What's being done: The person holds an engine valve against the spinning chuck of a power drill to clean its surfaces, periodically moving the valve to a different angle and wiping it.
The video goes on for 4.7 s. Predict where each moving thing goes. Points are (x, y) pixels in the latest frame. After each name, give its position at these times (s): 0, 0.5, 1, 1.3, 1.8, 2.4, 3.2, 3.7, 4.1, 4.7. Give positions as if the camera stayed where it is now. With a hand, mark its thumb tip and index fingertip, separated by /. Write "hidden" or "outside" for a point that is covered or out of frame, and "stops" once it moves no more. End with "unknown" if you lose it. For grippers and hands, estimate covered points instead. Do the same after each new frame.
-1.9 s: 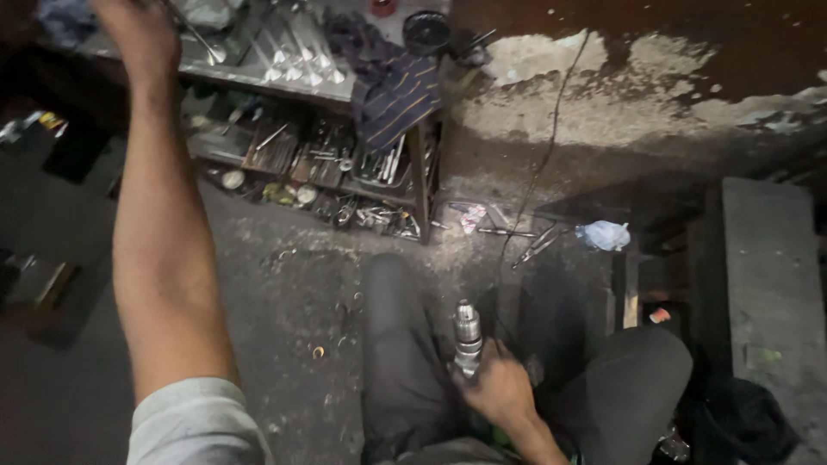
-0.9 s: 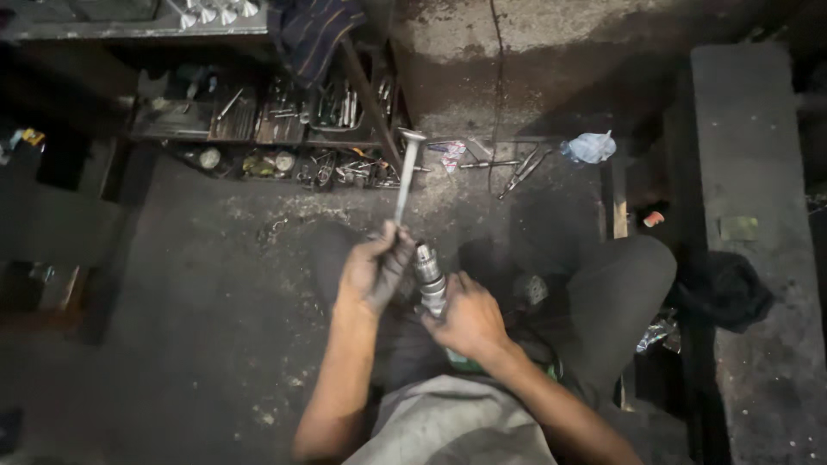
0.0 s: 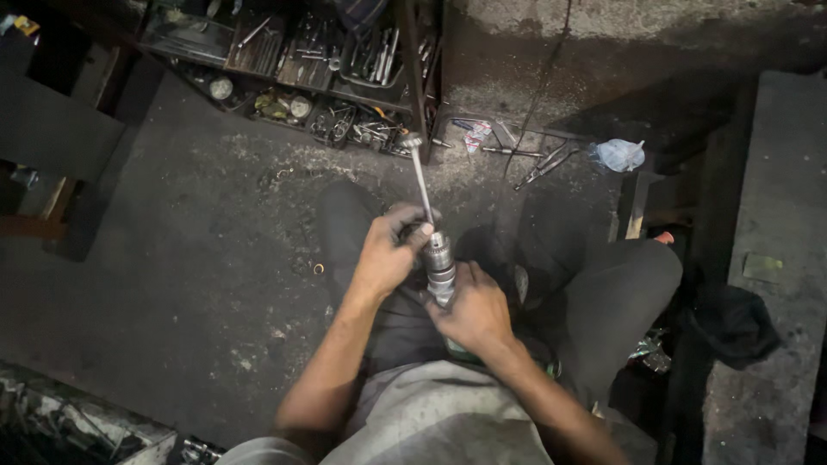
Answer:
green power drill: (454, 323) (452, 323) (444, 325) (438, 310) (440, 309) (442, 313) (455, 314) (457, 318) (445, 318) (441, 321)
steel engine valve: (421, 185) (427, 192) (428, 193) (400, 180) (405, 180) (412, 178) (442, 195) (455, 176) (439, 172) (438, 171)
small piece of sandpaper: (762, 267) (762, 267) (762, 267) (762, 267) (762, 267) (762, 267) (762, 267) (751, 263) (743, 259) (419, 157)
left hand: (431, 227)/(437, 216) (427, 224)/(431, 206) (446, 276)/(459, 253) (424, 238)/(426, 237) (431, 243)/(430, 238) (433, 239)/(438, 235) (449, 253)/(462, 257) (448, 259)/(463, 257) (431, 266)/(444, 262) (432, 272)/(446, 268)
right hand: (426, 296)/(455, 277) (426, 299)/(456, 280) (419, 308)/(452, 255) (497, 363)/(488, 322) (496, 368)/(488, 336) (489, 381)/(484, 339) (495, 377)/(497, 354) (697, 238)/(728, 228) (737, 240)/(746, 243) (453, 135)/(439, 137)

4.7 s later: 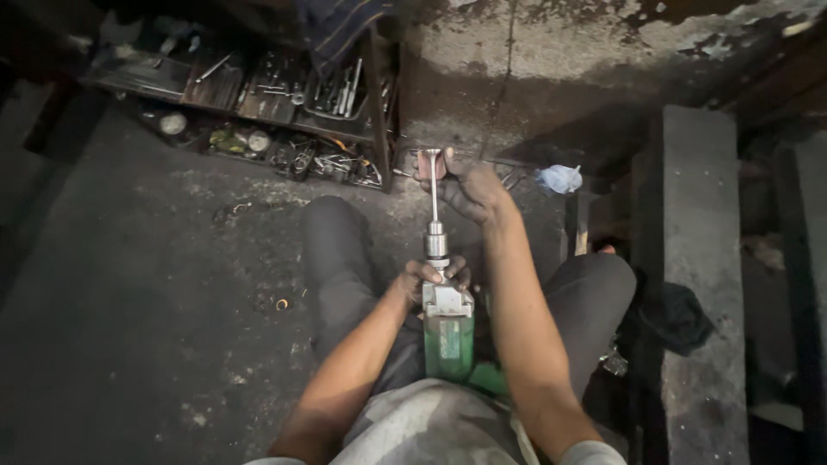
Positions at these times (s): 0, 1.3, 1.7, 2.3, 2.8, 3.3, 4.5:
small piece of sandpaper: (430, 165) (434, 172) (445, 162) (440, 160) (440, 159) (444, 159) (448, 143)
left hand: (435, 278)/(445, 275) (432, 285)/(447, 284) (431, 288)/(444, 285) (433, 291)/(448, 290) (435, 291)/(449, 290) (434, 293)/(448, 292) (441, 285)/(454, 285)

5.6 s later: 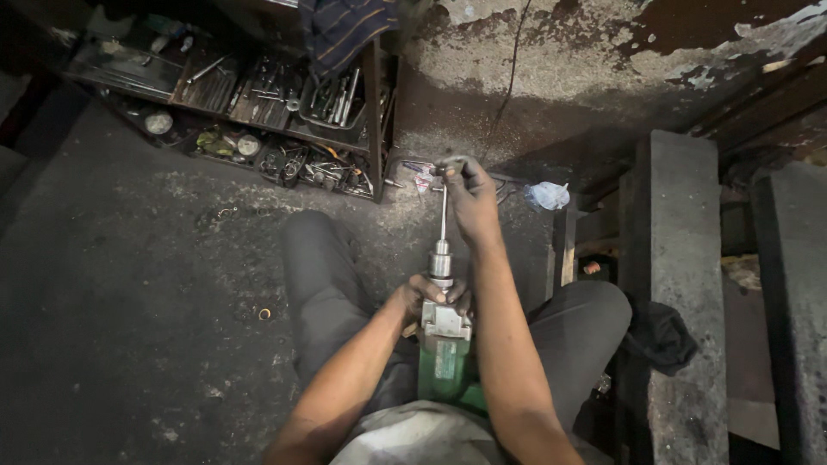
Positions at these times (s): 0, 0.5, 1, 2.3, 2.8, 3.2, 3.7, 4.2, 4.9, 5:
small piece of sandpaper: (448, 169) (452, 172) (463, 166) (447, 191) (432, 190) stops
right hand: (447, 169)/(441, 165) (459, 166)/(445, 164) (472, 165)/(469, 146) (466, 182)/(454, 182) (434, 172)/(426, 178) (447, 172)/(434, 179) stops

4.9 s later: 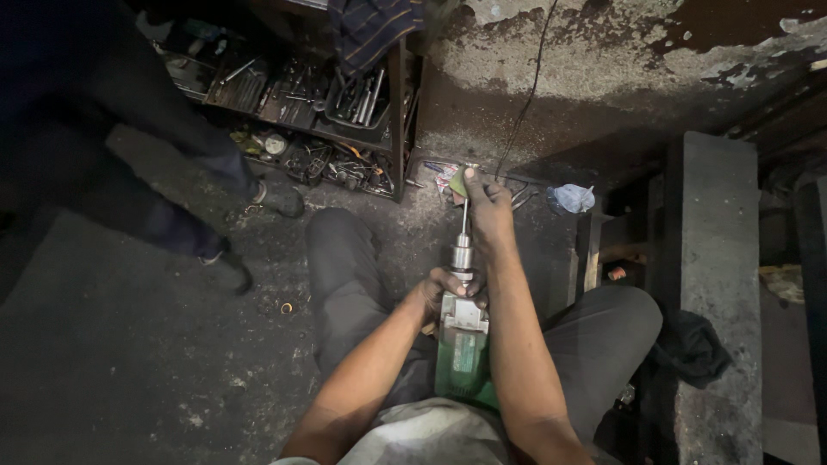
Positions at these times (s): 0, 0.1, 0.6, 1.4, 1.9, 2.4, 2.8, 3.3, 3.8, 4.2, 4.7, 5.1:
small piece of sandpaper: (457, 183) (458, 184) (458, 184) (460, 182) (474, 173) stops
right hand: (470, 171)/(457, 180) (469, 173)/(457, 176) (470, 171)/(455, 183) (471, 171)/(458, 178) (473, 175)/(468, 163) (471, 171)/(462, 164) (473, 174)/(467, 162) (472, 174)/(467, 162) (471, 174)/(466, 162) (485, 166)/(469, 162) stops

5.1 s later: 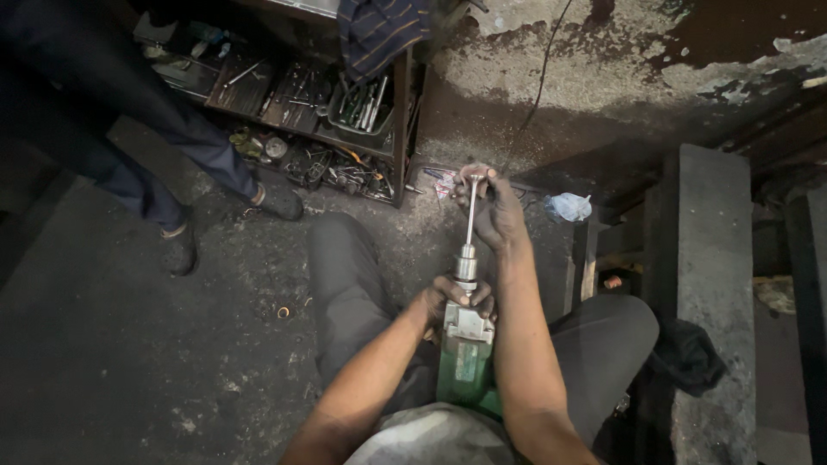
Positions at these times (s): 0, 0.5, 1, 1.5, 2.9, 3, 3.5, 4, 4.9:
small piece of sandpaper: (476, 176) (479, 179) (475, 176) (470, 173) (471, 174) (472, 174) (460, 190) (463, 201) (461, 211)
right hand: (489, 169)/(470, 171) (481, 181)/(473, 168) (472, 181)/(467, 170) (473, 183)/(465, 167) (469, 183)/(462, 171) (472, 181)/(464, 170) (485, 184)/(464, 183) (469, 188)/(457, 192) (465, 200)/(459, 208)

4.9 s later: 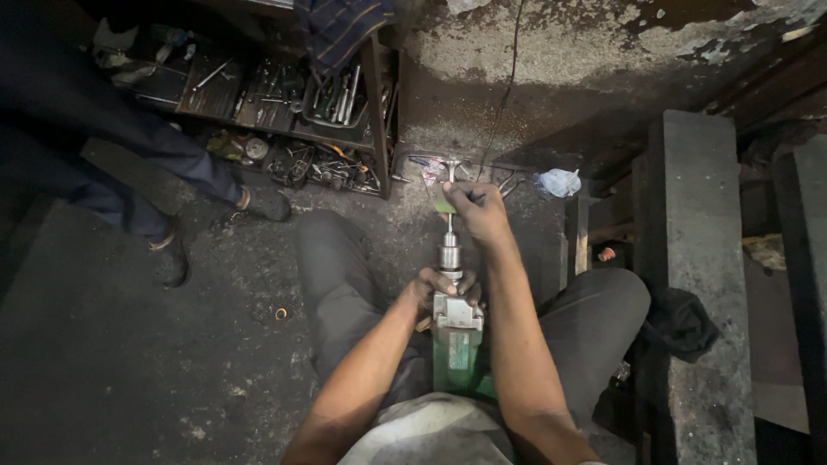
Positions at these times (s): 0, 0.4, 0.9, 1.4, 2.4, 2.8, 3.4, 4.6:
green power drill: (456, 335) (458, 332) (455, 334) (456, 333) (458, 334) (457, 335) (456, 335) (472, 376)
steel engine valve: (451, 195) (454, 197) (448, 197) (449, 196) (456, 195) (453, 195) (451, 198) (492, 301)
small piece of sandpaper: (443, 198) (450, 178) (455, 164) (460, 166) (452, 203) (451, 207) (472, 177) (486, 265)
left hand: (447, 290)/(459, 289) (451, 287)/(463, 287) (444, 291)/(457, 290) (444, 290)/(459, 289) (449, 288)/(463, 289) (448, 289)/(460, 288) (446, 289)/(460, 288) (463, 382)/(477, 373)
right hand: (446, 186)/(441, 195) (465, 166)/(453, 172) (457, 163)/(446, 160) (461, 162)/(450, 159) (456, 188)/(445, 190) (452, 192)/(442, 196) (479, 162)/(467, 154) (491, 287)/(460, 286)

